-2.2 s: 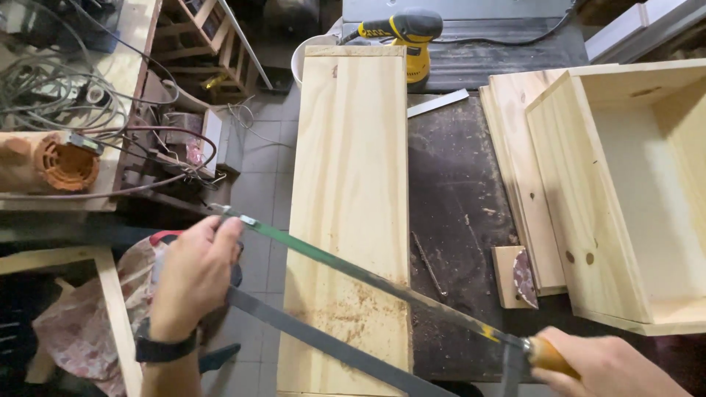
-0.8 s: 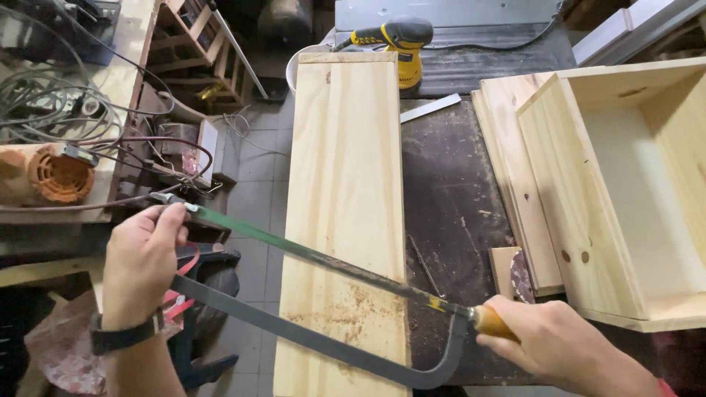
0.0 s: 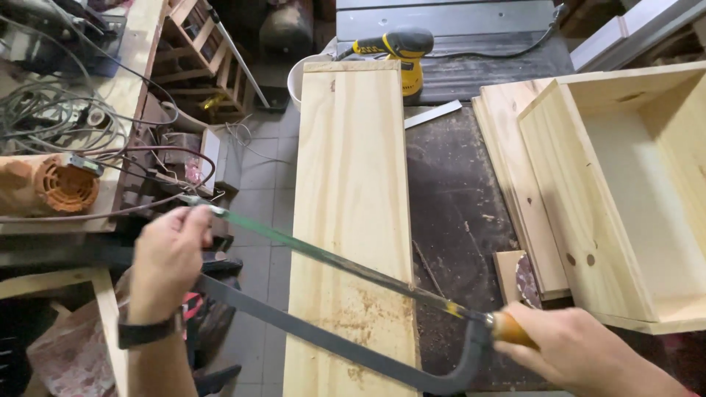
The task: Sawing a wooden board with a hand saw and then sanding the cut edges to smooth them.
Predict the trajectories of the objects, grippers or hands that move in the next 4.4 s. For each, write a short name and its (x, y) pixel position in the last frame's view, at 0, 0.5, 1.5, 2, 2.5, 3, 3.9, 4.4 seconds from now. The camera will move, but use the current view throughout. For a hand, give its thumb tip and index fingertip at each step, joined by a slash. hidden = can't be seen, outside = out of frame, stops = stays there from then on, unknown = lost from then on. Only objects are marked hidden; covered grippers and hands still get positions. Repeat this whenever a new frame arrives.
hacksaw with wooden handle: (355, 269) (348, 261) (401, 280) (370, 268) (333, 247) (394, 268) (404, 271) (324, 242)
left hand: (208, 208)/(210, 246) (203, 195)/(208, 227) (246, 205)/(247, 236) (214, 199)/(215, 236) (197, 182)/(204, 213) (249, 187)/(242, 219) (249, 203)/(241, 237) (183, 186)/(187, 223)
right hand: (504, 352)/(519, 335) (496, 349)/(507, 334) (543, 368)/(548, 350) (510, 345)/(518, 328) (487, 334)/(499, 321) (506, 349)/(517, 334) (548, 365)/(541, 341) (483, 316)/(500, 306)

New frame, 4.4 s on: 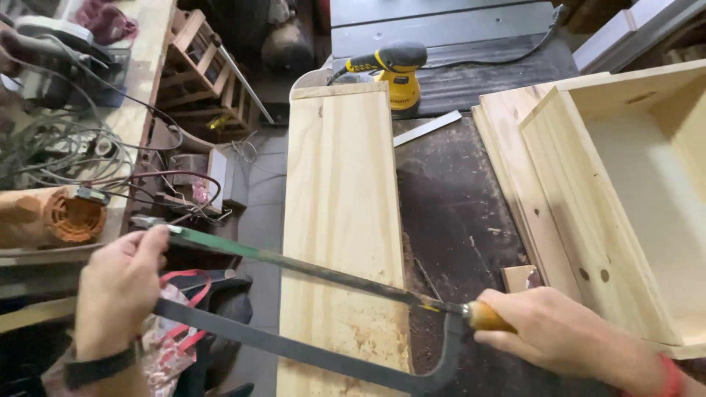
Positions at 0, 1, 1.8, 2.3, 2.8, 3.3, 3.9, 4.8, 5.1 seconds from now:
hacksaw with wooden handle: (320, 272) (412, 291) (400, 272) (303, 251) (370, 254) (405, 244) (342, 230) (343, 239) (329, 235)
left hand: (176, 223)/(182, 258) (245, 238)/(238, 274) (232, 230)/(231, 265) (158, 212)/(169, 242) (214, 205)/(214, 243) (245, 199)/(241, 233) (187, 213)/(191, 242) (242, 198)/(205, 209) (228, 186)/(203, 196)
right hand: (491, 345)/(509, 334) (567, 362)/(569, 345) (542, 338)/(560, 329) (475, 308)/(492, 301) (524, 334)/(528, 319) (553, 311)/(560, 303) (486, 263)/(494, 234) (484, 254)/(494, 240) (471, 242)/(483, 230)

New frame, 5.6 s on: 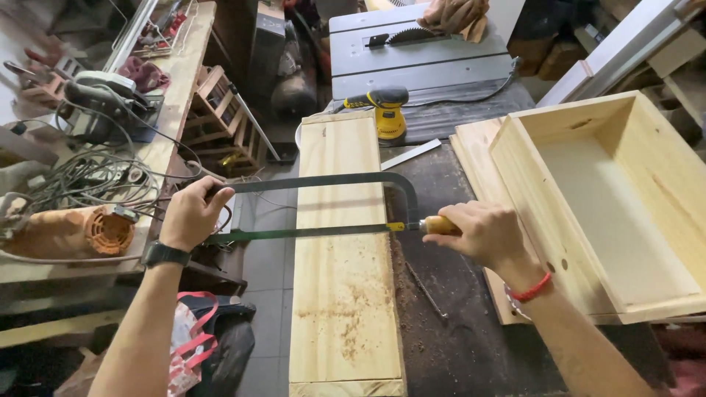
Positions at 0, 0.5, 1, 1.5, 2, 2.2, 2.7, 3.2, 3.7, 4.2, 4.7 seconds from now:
hacksaw with wooden handle: (325, 228) (361, 231) (341, 235) (331, 234) (352, 238) (328, 230) (359, 244) (333, 230) (367, 257) (333, 235) (375, 272)
left hand: (233, 193)/(227, 191) (261, 188)/(249, 189) (244, 191)/(231, 190) (231, 185)/(220, 184) (255, 191)/(245, 190) (240, 183)/(232, 180) (262, 188)/(251, 188) (255, 176)/(243, 177) (272, 191)/(262, 191) (258, 177)/(243, 177) (280, 202)/(269, 202)
right hand: (426, 240)/(443, 222) (459, 248)/(473, 228) (443, 250)/(458, 229) (431, 251)/(443, 231) (454, 258)/(467, 237) (435, 254)/(448, 235) (458, 272)/(475, 252) (440, 266)/(459, 250) (465, 287)/(485, 270) (443, 276)/(465, 258) (475, 309)/(496, 289)

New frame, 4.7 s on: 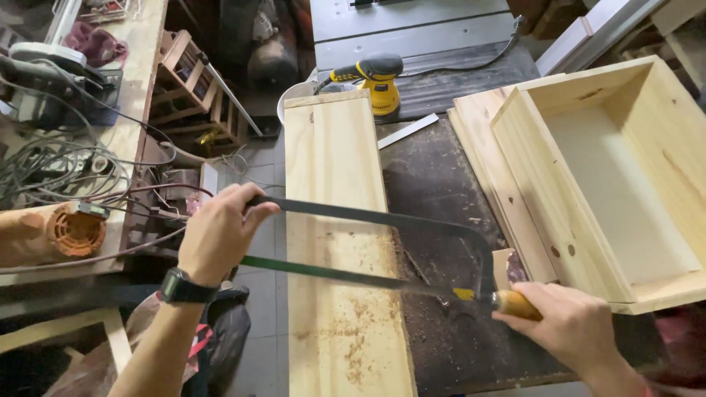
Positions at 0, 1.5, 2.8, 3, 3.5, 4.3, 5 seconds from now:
hacksaw with wooden handle: (377, 278) (340, 267) (486, 299) (471, 285) (451, 278) (461, 274) (461, 274)
wooden sanding block with sandpaper: (509, 268) (509, 268) (509, 268) (509, 268) (509, 268) (520, 306) (426, 304)
left hand: (267, 203)/(255, 202) (251, 193)/(233, 188) (467, 229)/(462, 228) (455, 221)/(446, 219) (421, 217)/(418, 218) outside outside/(281, 336)
right hand: (486, 313)/(508, 290) (462, 320)/(489, 301) outside/(506, 371) (502, 383)/(506, 355) (501, 356)/(517, 326) (538, 335)/(504, 308) (416, 346)/(448, 306)

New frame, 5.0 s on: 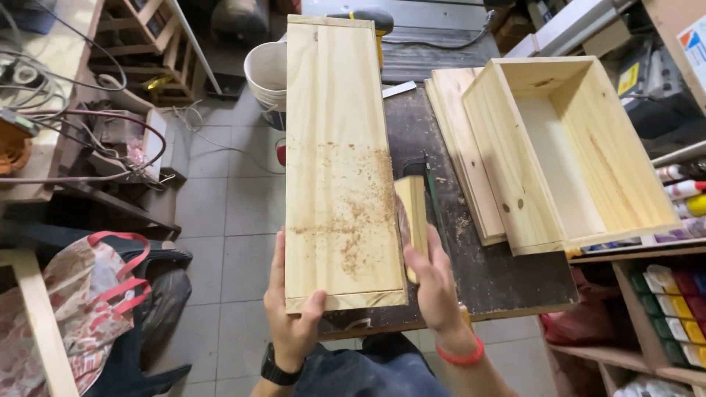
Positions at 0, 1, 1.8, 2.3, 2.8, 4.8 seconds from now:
wooden sanding block with sandpaper: (411, 224) (421, 204) (479, 209) (476, 205) (413, 264) (408, 229)
left hand: (321, 289)/(279, 233) (322, 289)/(276, 229) (335, 322)/(269, 298) (308, 322)/(281, 319) (360, 294)/(281, 299) (362, 285)/(286, 293)
right hand: (410, 246)/(433, 225) (426, 213)/(433, 186) (492, 221)/(468, 184) (488, 200)/(467, 175) (411, 267)/(412, 262) (430, 242)/(420, 245)

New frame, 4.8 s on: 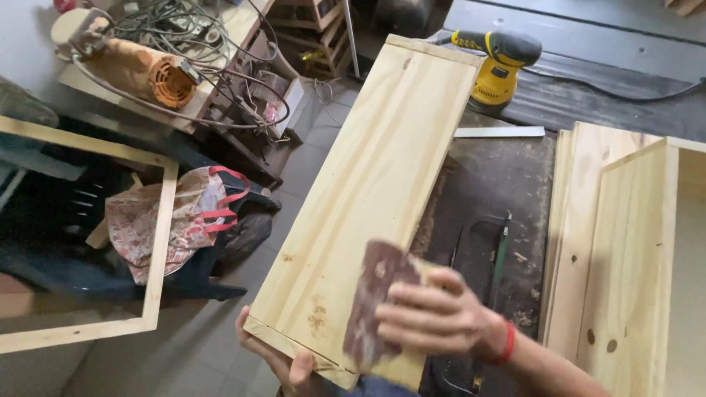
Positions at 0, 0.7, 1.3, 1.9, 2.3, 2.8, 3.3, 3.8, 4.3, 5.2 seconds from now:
wooden sanding block with sandpaper: (388, 314) (505, 282) (417, 321) (413, 286) (393, 326) (430, 271) (398, 335) (414, 303) (444, 224) (382, 382)
right hand: (398, 345)/(381, 343) (535, 313)/(510, 254) (397, 322)/(408, 318) (396, 259)/(393, 281) (387, 318)/(380, 320) (399, 275)/(397, 286) (401, 354)/(391, 347) (406, 299)/(415, 283) (434, 250)/(427, 239) (371, 376)/(376, 376)

